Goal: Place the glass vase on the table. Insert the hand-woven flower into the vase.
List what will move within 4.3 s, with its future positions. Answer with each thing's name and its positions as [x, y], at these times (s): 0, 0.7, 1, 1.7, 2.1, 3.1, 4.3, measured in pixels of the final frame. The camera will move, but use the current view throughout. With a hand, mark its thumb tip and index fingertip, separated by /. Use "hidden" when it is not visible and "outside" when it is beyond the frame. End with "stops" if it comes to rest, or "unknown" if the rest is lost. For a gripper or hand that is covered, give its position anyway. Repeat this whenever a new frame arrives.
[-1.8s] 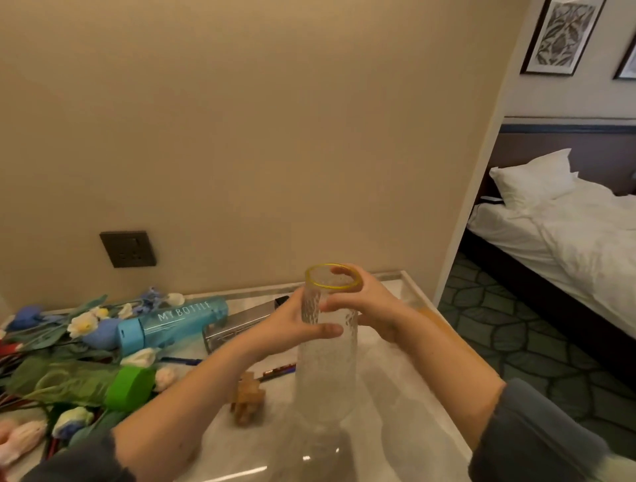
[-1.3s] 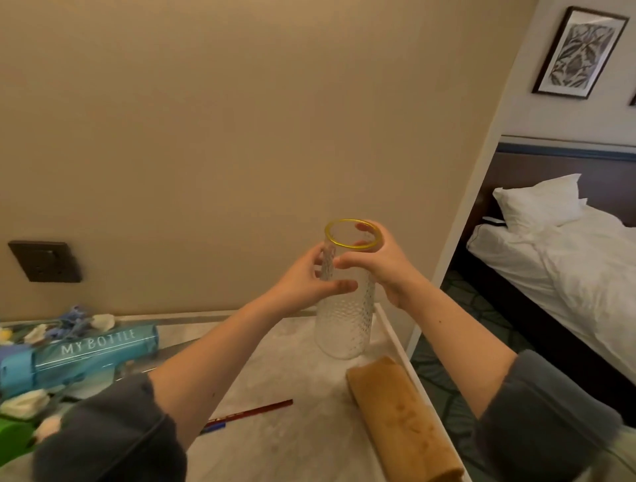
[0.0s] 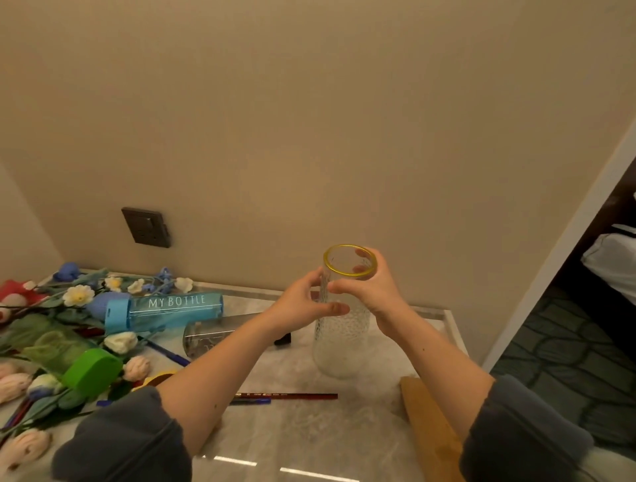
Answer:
large blue crochet tulip: [102, 306] [102, 306] [102, 306] [102, 306] [102, 306] [149, 174] [401, 160]
white crochet daisy: [78, 296] [78, 296] [78, 296] hidden hidden [121, 190] [314, 151]
left hand: [351, 306]/[347, 272] [223, 295]/[221, 277] [92, 321]/[94, 306] [37, 294]/[56, 271] [58, 299]/[69, 291] [119, 215]/[125, 219] [316, 163]/[327, 153]
right hand: [328, 287]/[353, 250] [233, 256]/[225, 232] [121, 287]/[109, 271] [64, 297]/[68, 274] [80, 285]/[85, 259] [109, 201]/[109, 207] [385, 177]/[382, 184]

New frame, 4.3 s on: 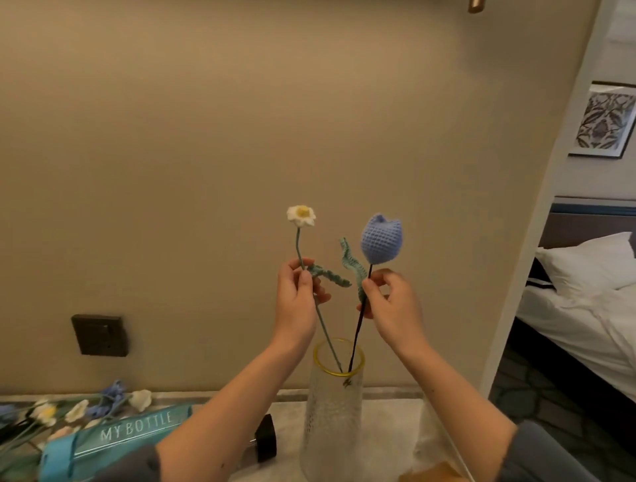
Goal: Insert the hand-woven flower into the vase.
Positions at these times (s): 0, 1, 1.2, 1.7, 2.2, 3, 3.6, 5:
large blue crochet tulip: [376, 260] [360, 310] [357, 309] [360, 302] stops
white crochet daisy: [302, 258] [299, 313] [301, 315] stops
white crochet daisy: [44, 413] [44, 413] [44, 413] [44, 413] [44, 413] [44, 413] hidden outside
blue crochet flower cluster: [109, 400] [109, 400] [109, 400] [109, 400] hidden hidden hidden [64, 345]
left hand: [304, 269]/[314, 260] [310, 327]/[310, 321] [313, 328]/[307, 320] [280, 353]/[278, 334] [100, 397]/[110, 376] outside [15, 446]/[12, 459] outside/[1, 370]
right hand: [365, 276]/[363, 282] [354, 330]/[362, 317] [349, 335]/[363, 317] [326, 352]/[320, 337] [144, 382]/[128, 370] [32, 408]/[17, 404] [38, 393]/[41, 390] [59, 332]/[39, 335]

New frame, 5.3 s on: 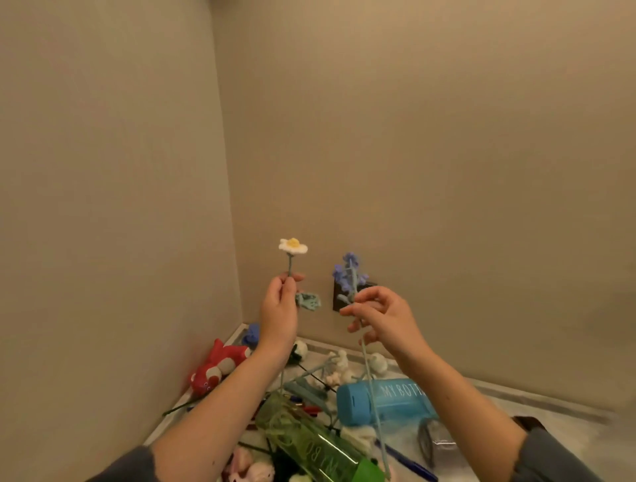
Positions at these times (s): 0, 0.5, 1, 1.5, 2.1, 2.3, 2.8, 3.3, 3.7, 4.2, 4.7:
white crochet daisy: [289, 278] [359, 285] [589, 300] outside outside outside outside outside stops
blue crochet flower cluster: [354, 293] [404, 290] outside outside outside outside outside outside stops
blue water bottle: [386, 402] [386, 402] [386, 402] [386, 402] [386, 402] [386, 402] [386, 402] [386, 402] [386, 402] [386, 402] [399, 397]
gray bottle with black lid: [462, 442] [462, 442] [462, 442] [462, 442] [462, 442] [462, 442] [462, 442] [462, 442] [462, 442] [462, 442] [482, 438]
left hand: [288, 277]/[303, 278] [360, 287]/[374, 289] [575, 297]/[614, 290] outside outside outside outside outside [545, 405]/[561, 400] [408, 412]/[397, 383] [384, 417]/[375, 371]
right hand: [351, 306]/[354, 301] [399, 341]/[403, 331] [617, 366]/[626, 351] outside outside outside outside outside outside [463, 426]/[467, 404] [448, 426]/[453, 413]

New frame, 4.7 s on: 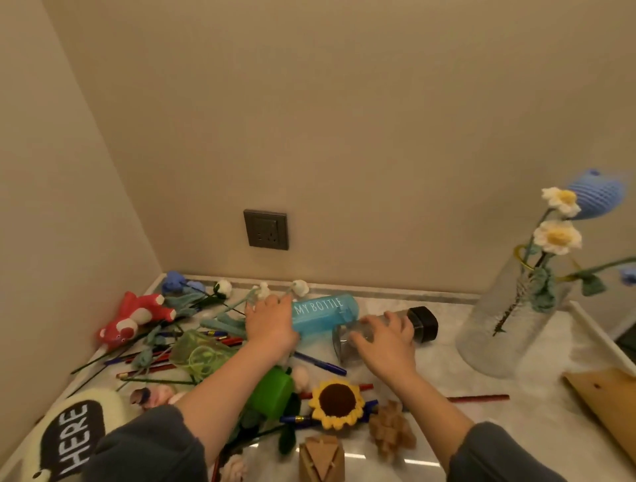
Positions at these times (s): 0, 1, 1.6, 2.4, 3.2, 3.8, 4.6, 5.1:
blue water bottle: [313, 314] [329, 300] [322, 295] [361, 275] [362, 281] stops
gray bottle with black lid: [386, 333] [396, 305] [374, 288] [395, 280] [396, 289] stops
white crochet small-blossom sprig: hidden hidden [255, 301] [255, 301] [255, 301] [249, 294] [214, 179] [356, 217]
white crochet lily of the valley: hidden hidden hidden [283, 305] [283, 305] [276, 304] [306, 176] [425, 213]
left hand: [299, 333]/[291, 296] [365, 279]/[368, 244] [352, 289]/[306, 248] [377, 291]/[347, 258] [231, 315]/[233, 297] [228, 301]/[229, 303] [203, 199]/[211, 191] [406, 248]/[397, 260]
right hand: [353, 329]/[360, 318] [383, 285]/[415, 263] [361, 295]/[387, 267] [377, 296]/[409, 271] [274, 321]/[271, 324] [256, 323]/[264, 340] [273, 213]/[278, 212] [390, 266]/[399, 264]

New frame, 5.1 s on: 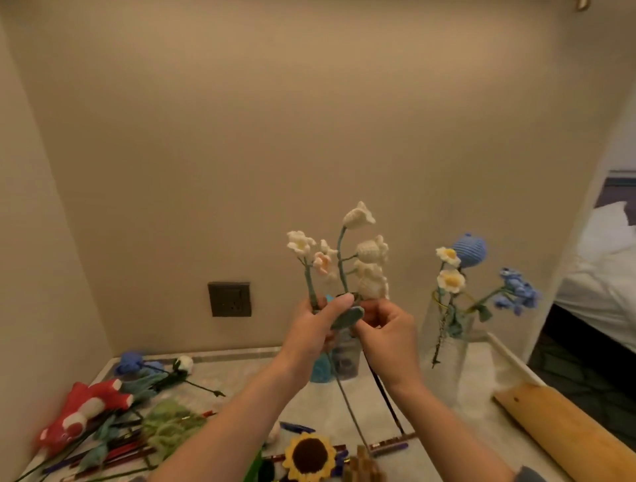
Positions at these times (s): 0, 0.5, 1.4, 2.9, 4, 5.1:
white crochet small-blossom sprig: [312, 278] [378, 338] [482, 366] [470, 143] [454, 263] [468, 275]
white crochet lily of the valley: [362, 270] [447, 334] [578, 380] [534, 202] [508, 253] [516, 257]
left hand: [351, 297]/[347, 307] [432, 345]/[431, 343] [536, 395]/[547, 411] [465, 162]/[485, 156] [454, 284]/[449, 256] [451, 343]/[433, 312]
right hand: [342, 313]/[348, 310] [446, 395]/[448, 388] [583, 380]/[547, 364] [531, 188]/[535, 176] [503, 250]/[494, 254] [476, 372]/[468, 370]

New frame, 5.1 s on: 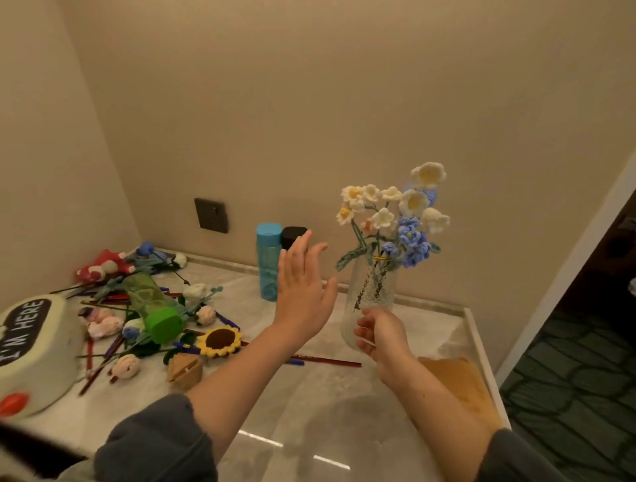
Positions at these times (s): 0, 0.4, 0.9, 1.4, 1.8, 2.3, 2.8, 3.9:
red toy bear: [103, 267] [103, 267] [103, 267] [103, 267] [113, 268] [136, 231] [220, 275] [278, 325]
small blue crochet tulip: [147, 250] [147, 250] [147, 250] [147, 250] [147, 250] [155, 212] [197, 192] [193, 214]
left hand: [332, 277]/[323, 245] [237, 274]/[243, 263] [132, 260]/[140, 254] [125, 240]/[134, 233] [126, 264]/[131, 251] [131, 227]/[136, 221] [214, 246]/[216, 248] [201, 228]/[214, 236]
right hand: [368, 318]/[359, 313] [281, 294]/[275, 295] [194, 254]/[189, 257] [164, 242]/[163, 243] [162, 269]/[169, 263] [171, 238]/[167, 234] [218, 221]/[214, 218] [213, 246]/[206, 243]

